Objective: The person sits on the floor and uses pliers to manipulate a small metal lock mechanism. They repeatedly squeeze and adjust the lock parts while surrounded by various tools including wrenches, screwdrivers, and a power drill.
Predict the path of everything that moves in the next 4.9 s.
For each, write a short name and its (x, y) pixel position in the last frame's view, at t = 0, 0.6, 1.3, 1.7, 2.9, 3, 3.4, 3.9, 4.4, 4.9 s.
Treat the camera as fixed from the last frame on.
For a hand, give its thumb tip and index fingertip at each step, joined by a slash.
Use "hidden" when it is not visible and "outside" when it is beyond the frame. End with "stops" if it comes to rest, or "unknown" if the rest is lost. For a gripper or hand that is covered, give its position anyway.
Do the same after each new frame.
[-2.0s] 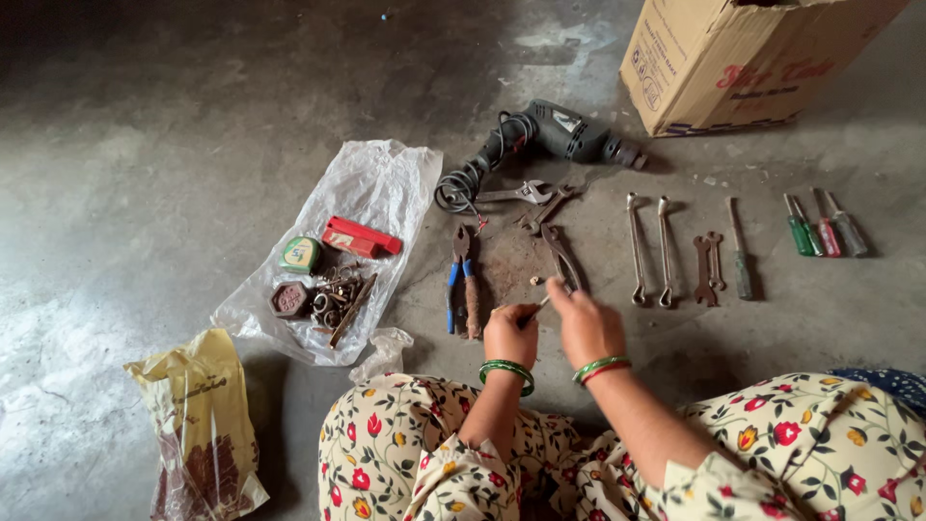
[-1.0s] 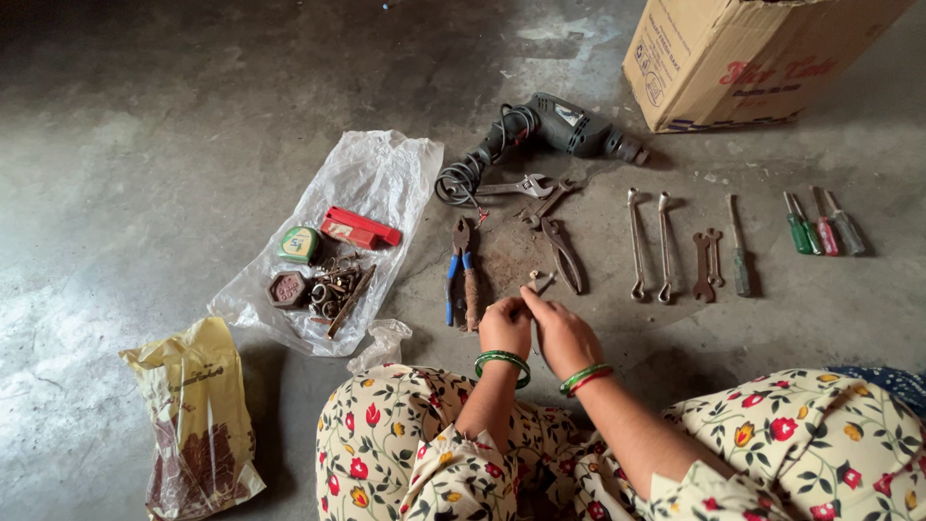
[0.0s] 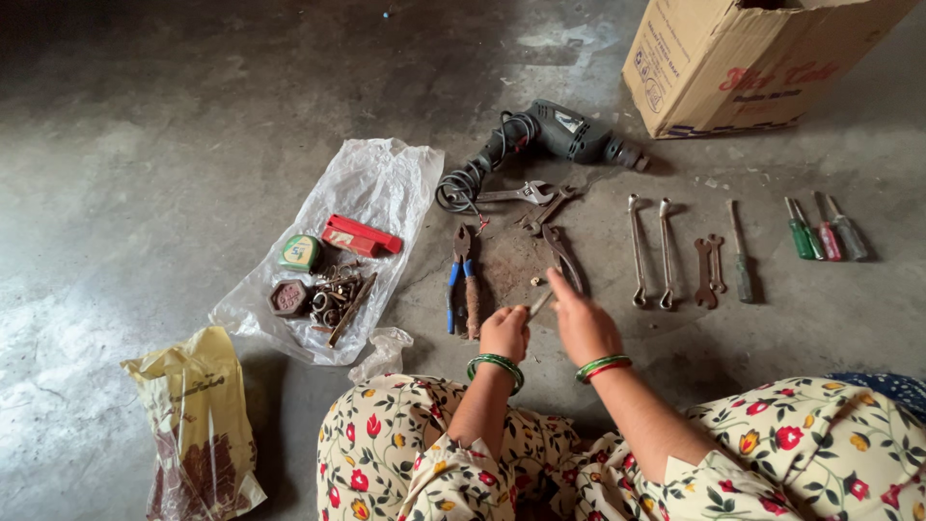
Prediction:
small silver spanner: (538, 304) (533, 306) (556, 323) (532, 290) (519, 297) (532, 298) (534, 303) (525, 298) (578, 295) (623, 292)
left hand: (519, 306)/(531, 314) (516, 306)/(522, 316) (561, 344)/(548, 323) (522, 307)/(528, 303) (507, 307)/(522, 297) (517, 316)/(535, 309) (518, 319)/(533, 307) (514, 312)/(527, 306) (528, 317)/(538, 305) (611, 306)/(614, 299)
right hand: (559, 303)/(550, 271) (551, 311)/(537, 284) (579, 302)/(585, 281) (543, 324)/(525, 295) (550, 323)/(525, 306) (554, 297)/(544, 271) (555, 304)/(542, 278) (541, 321)/(520, 295) (565, 314)/(548, 292) (742, 278)/(743, 252)

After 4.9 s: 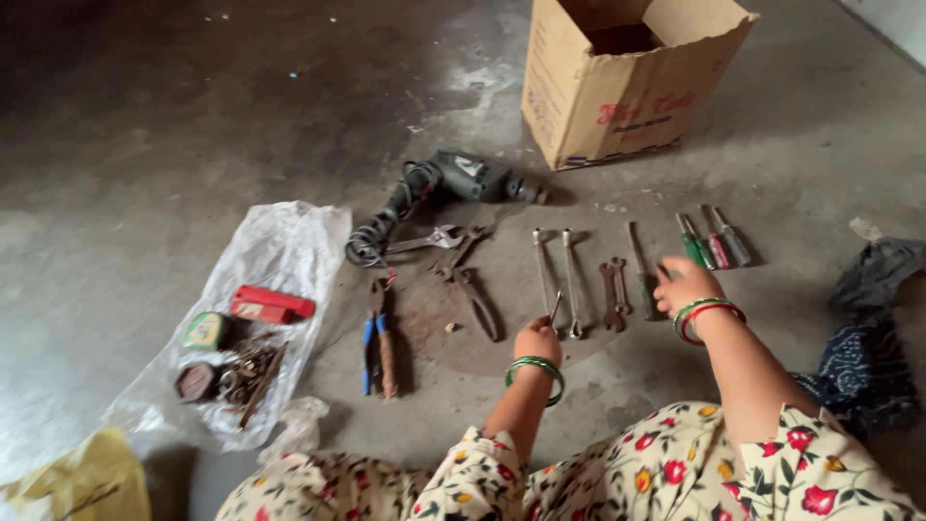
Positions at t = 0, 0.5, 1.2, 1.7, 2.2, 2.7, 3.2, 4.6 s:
small silver spanner: (556, 308) (622, 270) (615, 264) (622, 249) (630, 240) (624, 254) (642, 252) (624, 229)
long grey-green screwdriver: (641, 274) (641, 274) (662, 252) (686, 246) (706, 228) (714, 238) stops
small thin open-ended spanner: (621, 285) (621, 285) (621, 285) (621, 285) (621, 285) (652, 267) (678, 245) (645, 238)
small rusty open-ended spanner: (609, 297) (609, 297) (609, 297) (609, 297) (609, 297) (609, 297) (609, 297) (633, 238)
long silver ring spanner: (543, 275) (543, 275) (543, 275) (543, 275) (543, 275) (543, 275) (543, 275) (561, 260)
left hand: (544, 325)/(548, 316) (641, 300)/(607, 279) (652, 304)/(602, 273) (637, 285)/(610, 260) (644, 278)/(618, 250) (641, 289)/(611, 269) (657, 308)/(629, 268) (572, 309)/(544, 289)
right hand: (662, 285)/(662, 257) (658, 289)/(658, 262) (674, 270)/(675, 254) (696, 256)/(700, 246) (706, 257)/(724, 231) (663, 273)/(663, 258) (680, 268)/(681, 259) (628, 278)/(626, 273)

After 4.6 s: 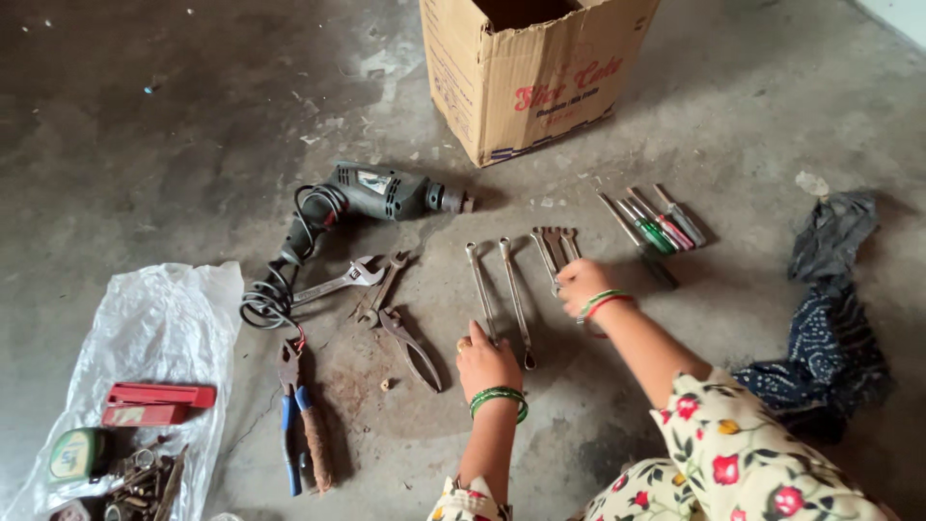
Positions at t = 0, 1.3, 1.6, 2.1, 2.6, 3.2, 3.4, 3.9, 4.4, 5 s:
small thin open-ended spanner: (572, 245) (579, 263) stops
left hand: (503, 342)/(471, 323) (494, 329)/(475, 311) (517, 313)/(513, 317) (526, 317)/(514, 329) (502, 321)/(486, 318) (497, 302)/(489, 305) (495, 302)/(490, 305) (497, 309)/(492, 310) stops
right hand: (560, 290)/(559, 284) (507, 307)/(514, 299) (521, 291)/(519, 284) (527, 288)/(532, 283) (527, 295)/(532, 292) (529, 289)/(531, 280) (525, 283)/(526, 270) (524, 287)/(533, 292) (521, 299)/(530, 304) (525, 292)/(537, 294)

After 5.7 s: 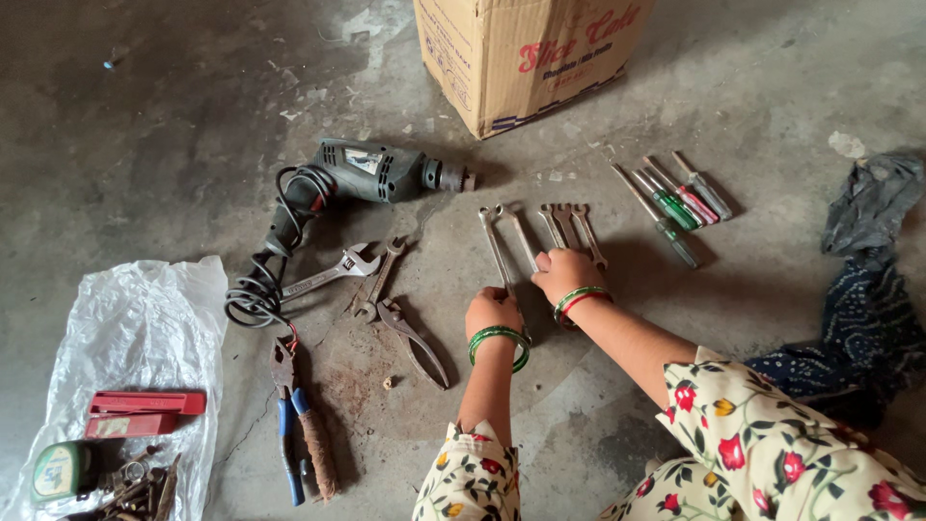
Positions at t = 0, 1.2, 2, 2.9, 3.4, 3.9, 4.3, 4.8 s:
rusty slip-joint pliers: (411, 337) (411, 337) (411, 337) (416, 334) (402, 380) (358, 431) (401, 422) (398, 437)
long silver ring spanner: (501, 268) (503, 234) (510, 282) stops
long silver ring spanner: (532, 262) (519, 228) (529, 273) stops
small brown sandpaper piece: hidden hidden hidden hidden hidden (421, 397) (396, 427) (374, 440)
left hand: (511, 297)/(505, 296) (477, 309)/(465, 285) (321, 424)/(362, 380) (377, 420)/(377, 407) (401, 384)/(406, 380) (361, 467)/(368, 440) (393, 447)/(407, 425) (376, 453)/(401, 442)
right hand: (537, 276)/(550, 272) (523, 266)/(516, 258) (449, 378)/(438, 337) (430, 383)/(446, 361) (399, 432)/(419, 422) (433, 424)/(437, 409) (409, 440)/(398, 413) (396, 465)/(364, 449)

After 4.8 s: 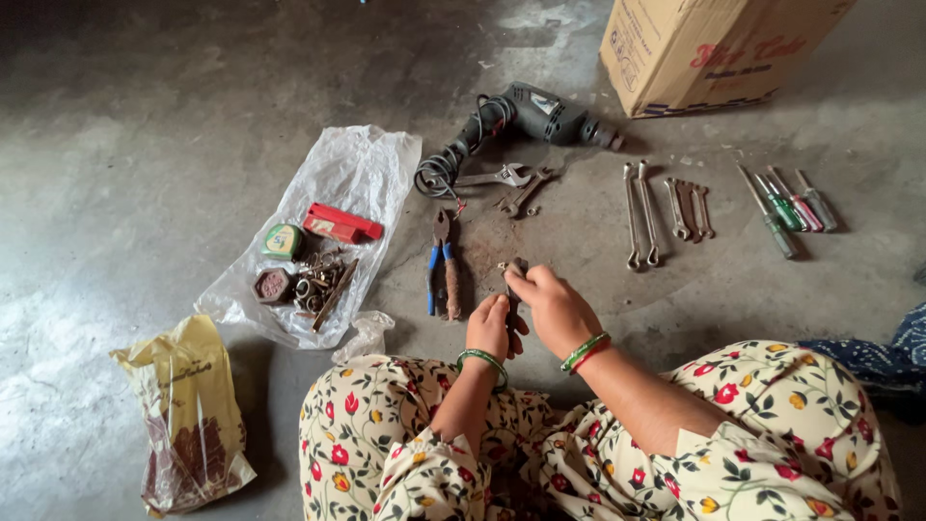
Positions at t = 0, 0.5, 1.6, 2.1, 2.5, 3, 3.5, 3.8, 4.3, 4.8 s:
rusty slip-joint pliers: (514, 298) (516, 293) (513, 284) (513, 295) (500, 282) (505, 286) (523, 297) (513, 298) (510, 302) (504, 288)
small brown sandpaper piece: (518, 268) (541, 247) hidden hidden hidden (514, 279) (524, 245) (523, 255) (522, 271) (520, 286)
left hand: (502, 296)/(517, 299) (501, 299)/(523, 308) (495, 297)/(516, 304) (496, 298)/(517, 310) (498, 287)/(510, 288) (494, 288)/(504, 295) (521, 300)/(525, 309) (510, 294)/(520, 301) (504, 290)/(513, 288) (502, 289)/(508, 285)
right hand: (529, 289)/(508, 272) (557, 261)/(547, 240) (522, 303)/(499, 287) (537, 292)/(507, 275) (509, 308)/(515, 282) (519, 307)/(523, 297) (542, 265)/(528, 244) (540, 272)/(517, 260) (514, 293)/(516, 300) (518, 311)/(523, 281)

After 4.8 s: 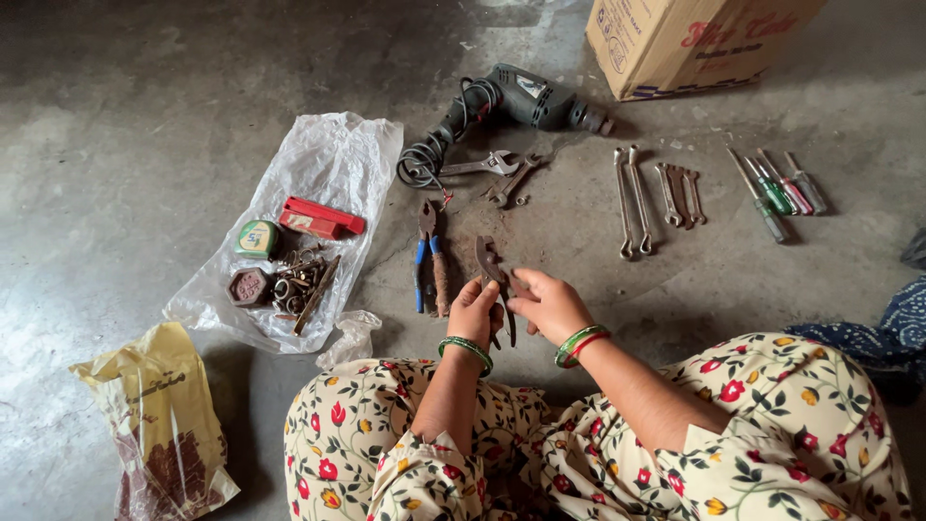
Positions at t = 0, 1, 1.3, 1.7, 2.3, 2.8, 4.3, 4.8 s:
rusty slip-joint pliers: (496, 279) (504, 287) (488, 273) (515, 294) (496, 276) (515, 297) (521, 292) (511, 288)
left hand: (494, 281)/(500, 276) (497, 282)/(495, 300) (487, 275)/(494, 290) (506, 284)/(511, 297) (497, 281)/(504, 288) (505, 287)/(511, 291) (516, 294)/(517, 293) (499, 287)/(507, 292)
right hand: (512, 304)/(516, 272) (536, 283)/(508, 258) (527, 293)/(499, 267) (530, 276)/(506, 256) (505, 283)/(493, 275) (508, 277)/(503, 273) (524, 244)/(530, 278) (525, 279)/(508, 259)

